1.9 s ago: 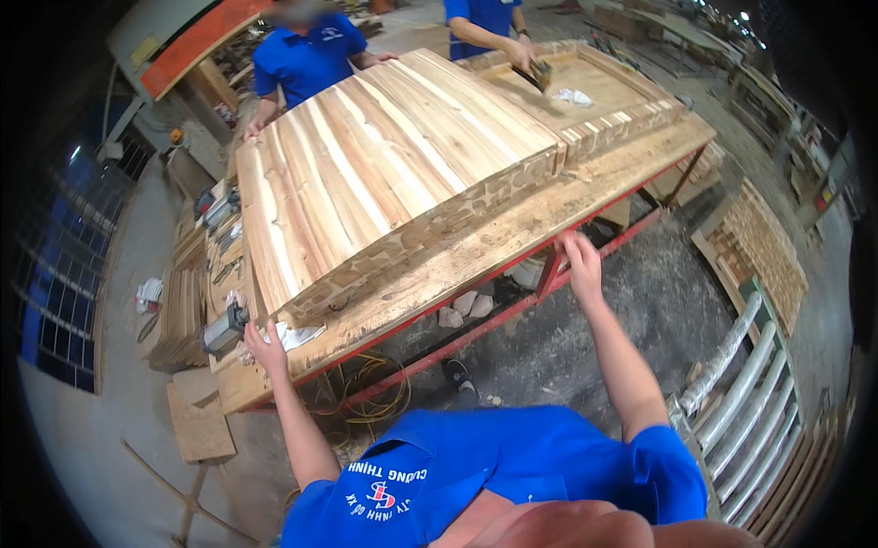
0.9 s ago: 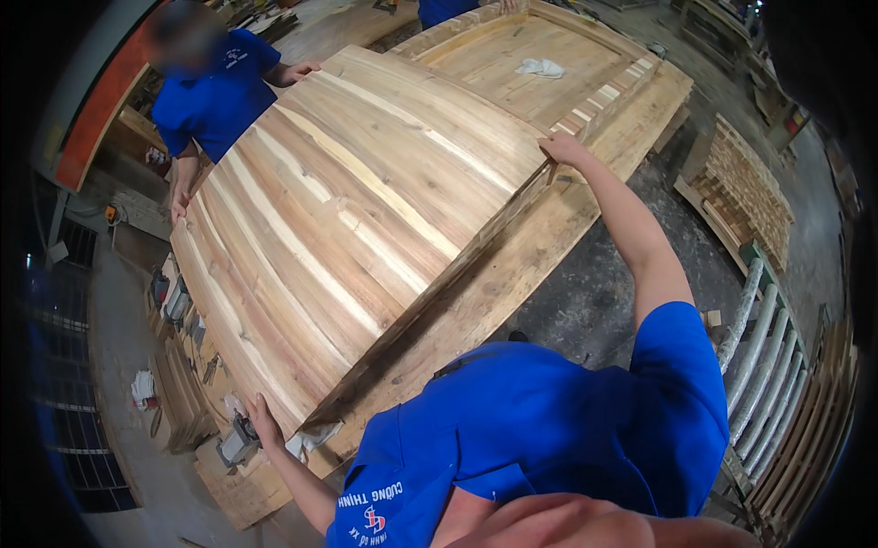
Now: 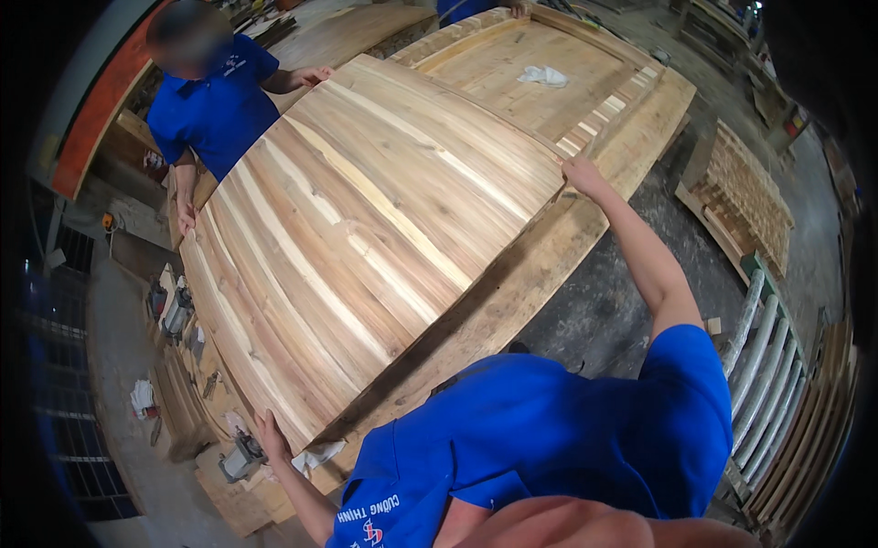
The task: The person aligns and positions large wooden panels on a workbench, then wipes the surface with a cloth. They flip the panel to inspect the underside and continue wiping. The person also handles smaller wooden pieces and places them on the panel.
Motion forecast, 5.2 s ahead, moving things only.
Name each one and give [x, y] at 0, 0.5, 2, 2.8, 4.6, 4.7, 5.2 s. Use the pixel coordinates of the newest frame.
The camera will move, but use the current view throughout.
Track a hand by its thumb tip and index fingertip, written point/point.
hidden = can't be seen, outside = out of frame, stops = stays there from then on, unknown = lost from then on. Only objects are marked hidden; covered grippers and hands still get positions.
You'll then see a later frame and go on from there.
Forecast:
pinkish crumpled cloth: [271, 472] [271, 472] [271, 472] [271, 472] [271, 472] [271, 472] [280, 490]
left hand: [265, 405]/[255, 399] [263, 399]/[251, 400] [373, 374]/[353, 348] [422, 348]/[409, 357] [288, 479]/[279, 470] [254, 514]/[255, 513] [272, 482]/[269, 476]
right hand: [560, 167]/[563, 173] [560, 172]/[564, 166] [563, 174]/[565, 169] [799, 458]/[780, 497] [646, 358]/[614, 372] [595, 362]/[581, 382] [499, 438]/[493, 439]

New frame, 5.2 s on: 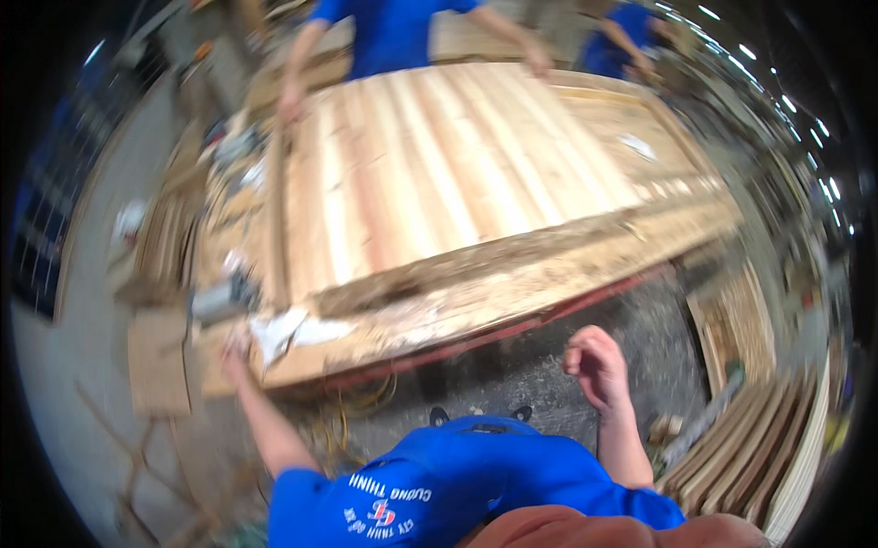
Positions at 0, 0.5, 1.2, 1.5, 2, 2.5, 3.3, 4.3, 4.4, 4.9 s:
pinkish crumpled cloth: [239, 337] [269, 336] [243, 332] [505, 297] [694, 345] [732, 278] [728, 235] [715, 183] [716, 179] [720, 176]
left hand: [238, 323]/[236, 317] [254, 331]/[252, 332] [250, 321]/[251, 321] [500, 297]/[506, 291] [689, 352]/[687, 346] [729, 276]/[727, 283] [734, 241]/[727, 240] [726, 192]/[723, 191] [724, 191]/[720, 188] [730, 181]/[730, 189]
right hand: [590, 342]/[578, 346] [604, 377]/[596, 376] [588, 371]/[582, 370] [604, 362]/[617, 333] [698, 354]/[692, 344] [738, 286]/[734, 279] [734, 236]/[732, 234] [728, 195]/[725, 185] [731, 196]/[729, 184] [725, 179]/[719, 177]

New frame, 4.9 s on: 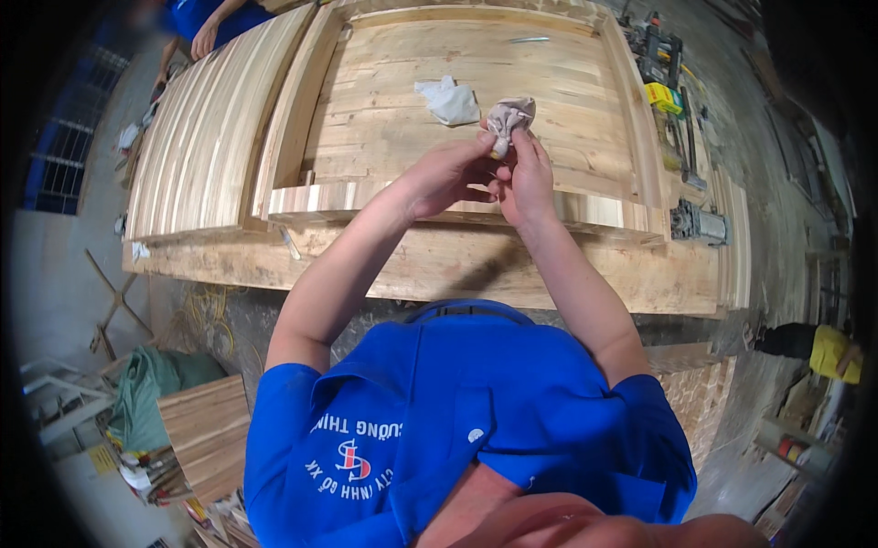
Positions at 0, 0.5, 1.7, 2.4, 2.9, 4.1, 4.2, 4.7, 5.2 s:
pinkish crumpled cloth: [509, 121] [524, 111] [509, 91] [488, 95] [476, 96] [293, 141] [288, 167] [344, 45] outside
left hand: [489, 135]/[506, 157] [514, 142]/[517, 143] [491, 113]/[473, 106] [478, 115]/[496, 132] [474, 126]/[472, 126] [323, 256]/[320, 248] [321, 257]/[318, 249] [323, 264]/[319, 256] [333, 288]/[322, 281]
right hand: [519, 128]/[499, 123] [530, 122]/[510, 111] [511, 97]/[494, 84] [504, 88]/[472, 74] [482, 111]/[468, 89] [288, 127]/[287, 136] [283, 156]/[283, 162] [341, 35]/[340, 42] outside

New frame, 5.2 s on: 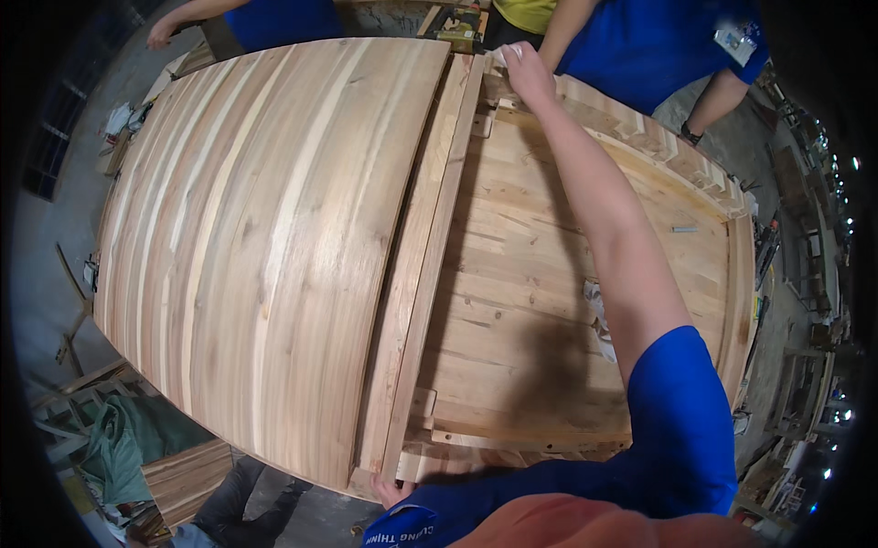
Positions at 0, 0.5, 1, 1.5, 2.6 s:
pinkish crumpled cloth: [509, 55] [500, 53] [558, 70] [648, 113] [743, 194]
left hand: [419, 477]/[406, 470] [407, 475]/[393, 468] [390, 493]/[377, 488] [494, 445]/[488, 420] [492, 444]/[478, 430]
right hand: [504, 47]/[513, 48] [495, 46]/[508, 49] [559, 64]/[567, 70] [648, 108]/[649, 114] [747, 190]/[747, 192]

